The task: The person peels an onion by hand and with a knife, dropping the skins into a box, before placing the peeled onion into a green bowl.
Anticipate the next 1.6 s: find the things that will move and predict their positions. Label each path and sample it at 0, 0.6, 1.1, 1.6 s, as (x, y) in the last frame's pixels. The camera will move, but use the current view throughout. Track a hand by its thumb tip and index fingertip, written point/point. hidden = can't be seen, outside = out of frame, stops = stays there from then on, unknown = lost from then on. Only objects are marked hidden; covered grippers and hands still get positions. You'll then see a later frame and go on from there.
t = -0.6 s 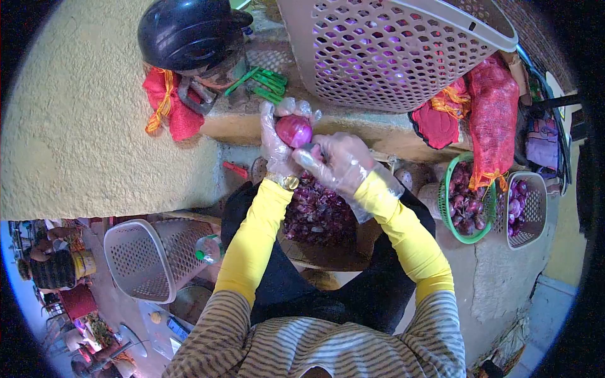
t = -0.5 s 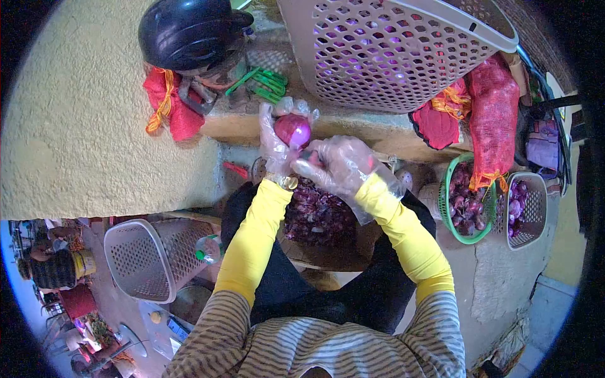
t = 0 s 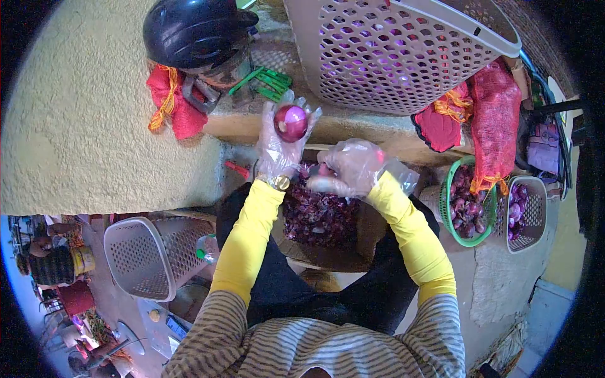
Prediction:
red onion: (291, 123) (306, 131) (313, 134) (304, 132)
small knife with pink handle: (320, 170) (328, 141) (332, 137) (334, 155)
left hand: (266, 103)/(287, 96) (301, 118)/(307, 107) (306, 118)/(315, 109) (297, 116)/(307, 105)
right hand: (310, 189)/(329, 175) (312, 159)/(343, 143) (314, 155)/(340, 137) (320, 169)/(343, 159)

